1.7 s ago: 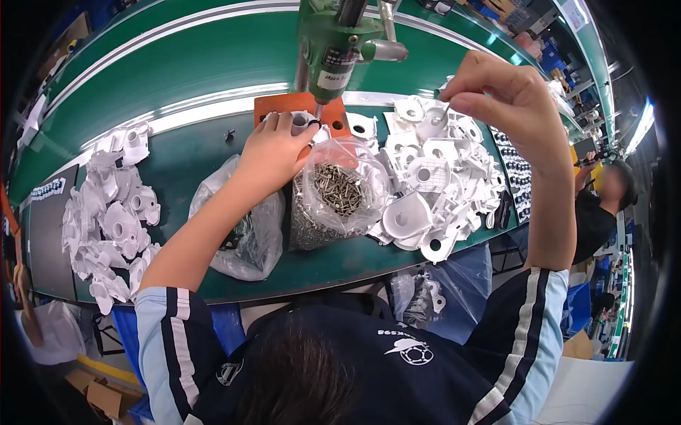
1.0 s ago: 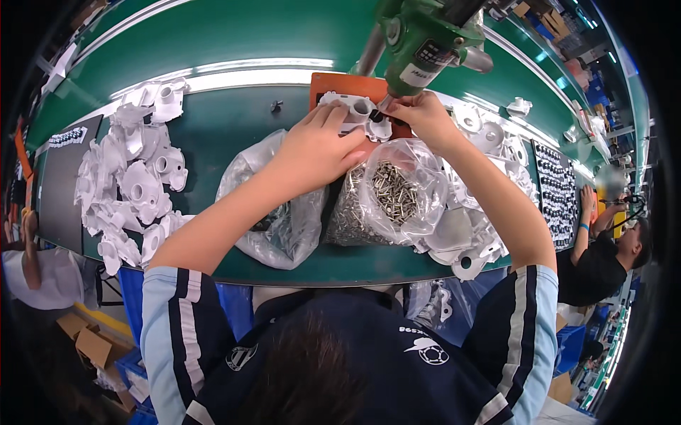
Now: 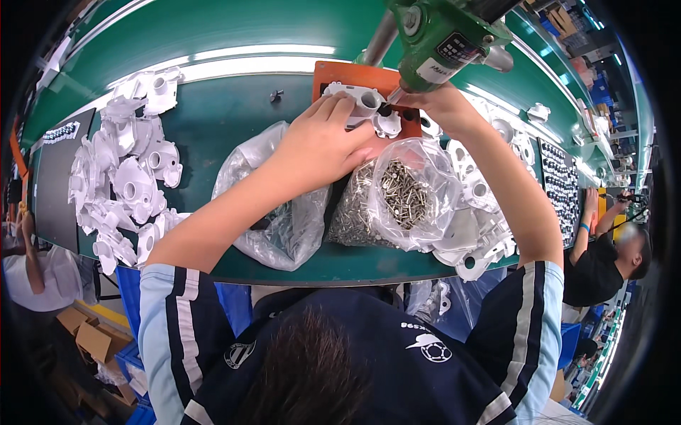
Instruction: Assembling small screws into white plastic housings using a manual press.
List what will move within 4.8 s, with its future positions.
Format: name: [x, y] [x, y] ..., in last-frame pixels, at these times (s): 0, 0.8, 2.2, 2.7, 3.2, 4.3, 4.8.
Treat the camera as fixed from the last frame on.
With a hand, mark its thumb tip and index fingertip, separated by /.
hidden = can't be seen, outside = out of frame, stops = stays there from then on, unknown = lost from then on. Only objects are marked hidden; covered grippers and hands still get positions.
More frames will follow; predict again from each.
metal press lever: hidden hidden [527, 46] [527, 132] [546, 49] [507, 23] [507, 23]
white plastic housing: [364, 106] [364, 107] [357, 125] [375, 110] [385, 111] [265, 282] [253, 72]
white plastic housing: [160, 231] [160, 231] [160, 231] [160, 231] [160, 231] [160, 231] [176, 244]
left hand: [364, 149]/[363, 127] [364, 148]/[365, 127] [365, 158]/[372, 139] [369, 143]/[376, 120] [378, 109]/[378, 75] [247, 165]/[321, 150] [243, 56]/[228, 50]
right hand: [394, 97]/[389, 90] [399, 127]/[392, 110] [649, 155]/[649, 154] [471, 292]/[510, 271] unknown

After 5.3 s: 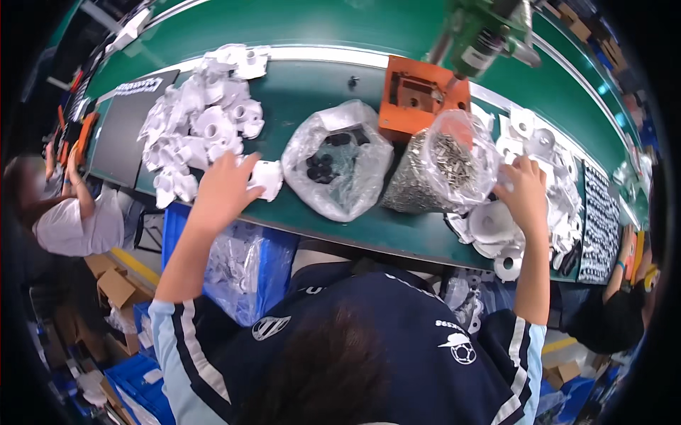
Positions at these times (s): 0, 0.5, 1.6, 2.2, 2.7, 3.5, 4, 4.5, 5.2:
white plastic housing: [388, 19] outside stops
white plastic housing: [263, 178] [276, 151] [402, 149] [423, 89] [423, 96] [417, 95] stops
white plastic housing cover: [513, 170] [536, 150] [408, 168] hidden hidden hidden hidden hidden hidden
small metal screw: hidden hidden hidden hidden hidden hidden [516, 171] [507, 132] [472, 111]
small black plastic cap: hidden hidden hidden hidden hidden hidden [362, 93] [394, 64] [440, 97]
left hand: [259, 182]/[252, 154] [264, 156]/[264, 138] [372, 172]/[366, 150] [405, 99]/[410, 93] [415, 124]/[421, 109] [331, 148]/[321, 143] [358, 88]/[351, 88] [388, 67]/[386, 63] [438, 91]/[432, 83]
right hand: [501, 186]/[504, 168] [547, 155]/[549, 141] [405, 233]/[395, 212] [437, 167]/[441, 161] [436, 170]/[440, 161] [465, 156]/[460, 144] [525, 162]/[524, 155] [516, 136]/[512, 130] [479, 109]/[474, 108]

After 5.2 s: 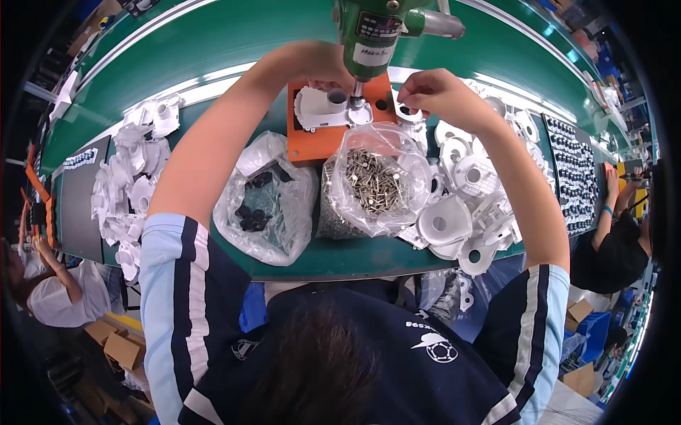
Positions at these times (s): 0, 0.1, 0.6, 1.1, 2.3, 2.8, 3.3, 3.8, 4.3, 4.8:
metal press lever: [444, 6] [444, 6] [444, 6] [444, 6] outside [468, 89] outside stops
white plastic housing: [328, 107] [328, 107] [333, 106] [329, 108] [312, 108] [326, 103] [340, 103] [267, 42] [174, 88] [174, 88]
white plastic housing: hidden hidden hidden hidden hidden hidden hidden hidden [178, 252] [242, 235]
white plastic housing cover: [408, 110] [408, 110] [408, 110] [408, 110] [408, 110] [408, 110] [408, 110] [404, 106] [516, 114] [284, 275]
left hand: [354, 92]/[346, 84] [353, 94]/[346, 87] [310, 92]/[311, 87] [323, 133]/[322, 118] [325, 158]/[323, 119] [327, 156]/[322, 123] [339, 111]/[337, 78] [270, 39]/[261, 15] [178, 265]/[174, 245] [187, 217]/[229, 197]
right hand: [406, 100]/[401, 99] [401, 102]/[396, 102] [365, 90]/[361, 86] [366, 97]/[362, 89] [515, 299]/[520, 278] [430, 271]/[462, 233] outside [427, 116]/[411, 97] [531, 91]/[503, 84] [300, 219]/[276, 175]

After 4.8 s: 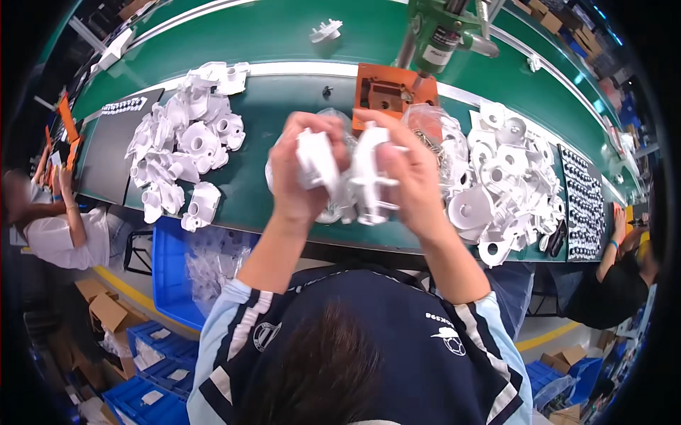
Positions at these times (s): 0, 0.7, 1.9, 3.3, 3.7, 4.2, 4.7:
white plastic housing: [317, 161] [369, 118] [391, 96] stops
white plastic housing cover: [370, 173] [393, 144] hidden hidden hidden hidden hidden
small metal screw: hidden hidden hidden [468, 106] [453, 100] [427, 102] hidden
small black plastic cap: hidden hidden hidden [386, 65] [411, 88] [410, 99] [412, 98]
left hand: [279, 129]/[320, 124] [341, 179]/[344, 159] [366, 119]/[371, 101] [382, 60]/[380, 61] [411, 84]/[404, 79] [409, 97]/[402, 87] [372, 95]/[377, 89]
right hand: [384, 142]/[363, 117] [387, 136]/[397, 119] [412, 151]/[415, 142] [471, 107]/[469, 102] [457, 96]/[455, 96] [432, 96]/[431, 88] [417, 94]/[415, 89]

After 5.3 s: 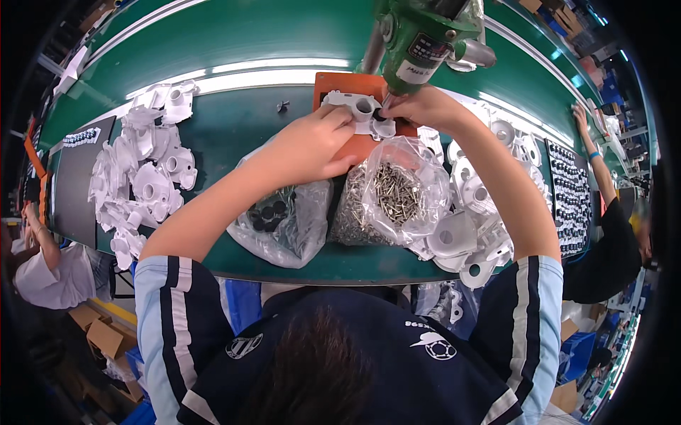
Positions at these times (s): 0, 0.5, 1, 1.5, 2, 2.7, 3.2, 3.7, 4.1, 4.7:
metal press lever: [478, 19] [480, 13] [501, 130] [490, 24] [492, 36] stops
white plastic housing: [359, 113] [361, 111] [355, 114] [370, 109] [354, 99] [293, 40] [368, 47] stops
white plastic housing: [163, 247] [163, 247] [163, 247] hidden hidden hidden [167, 253] [263, 278] [285, 268] [311, 163]
white plastic housing cover: hidden hidden hidden hidden [450, 222] [460, 212] [503, 216] [315, 300] [328, 274] [326, 170]
small black plastic cap: [380, 114] [380, 114] [380, 114] [384, 111] [356, 81] hidden hidden hidden hidden hidden
left hand: [348, 158]/[346, 130] [351, 162]/[351, 129] [344, 164]/[346, 129] [358, 113]/[356, 81] [347, 96]/[355, 67] [298, 22]/outside [164, 248]/[148, 235] [261, 240]/[276, 236] [285, 224]/[321, 225] [296, 197]/[286, 182]
right hand: [383, 112]/[386, 106] outside [441, 259]/[464, 238] outside [446, 267]/[441, 228] [470, 228]/[470, 215] [526, 209]/[517, 189] [347, 280]/[334, 249] [347, 266]/[343, 236] [366, 222]/[387, 173]

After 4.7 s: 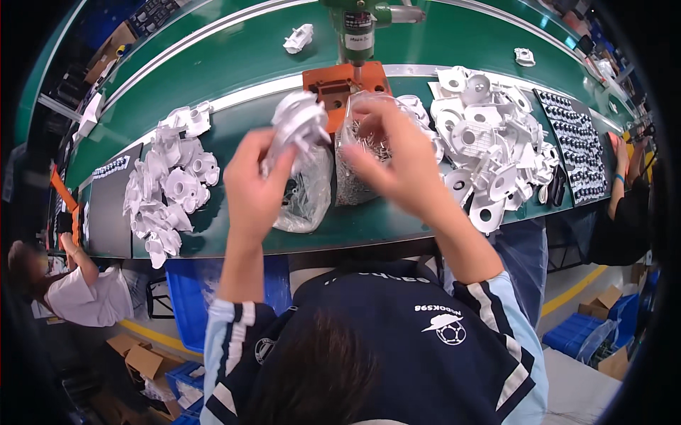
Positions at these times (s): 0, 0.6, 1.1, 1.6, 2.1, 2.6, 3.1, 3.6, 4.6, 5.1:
white plastic housing: [295, 122] [343, 90] [343, 92] [333, 95] stops
small metal screw: hidden hidden hidden hidden [426, 131] [440, 155] [441, 150] [446, 101] hidden hidden
small black plastic cap: hidden hidden hidden hidden hidden [280, 161] [271, 119] [355, 81] [357, 90] [357, 90]
left hand: [289, 151]/[280, 141] [331, 103]/[332, 98] [338, 111]/[337, 104] [288, 164]/[285, 158] [273, 192]/[270, 187] [273, 153]/[269, 158] [265, 115]/[269, 112] [353, 70]/[345, 70] [330, 122]/[331, 105] [335, 115]/[333, 107]
right hand: [343, 157]/[352, 116] [373, 142]/[379, 139] [374, 141]/[378, 137] [371, 141]/[376, 133] [444, 138]/[448, 140] [446, 151]/[449, 156] [447, 149]/[442, 143] [451, 101]/[449, 101] [362, 85]/[360, 80] [360, 85]/[371, 82]

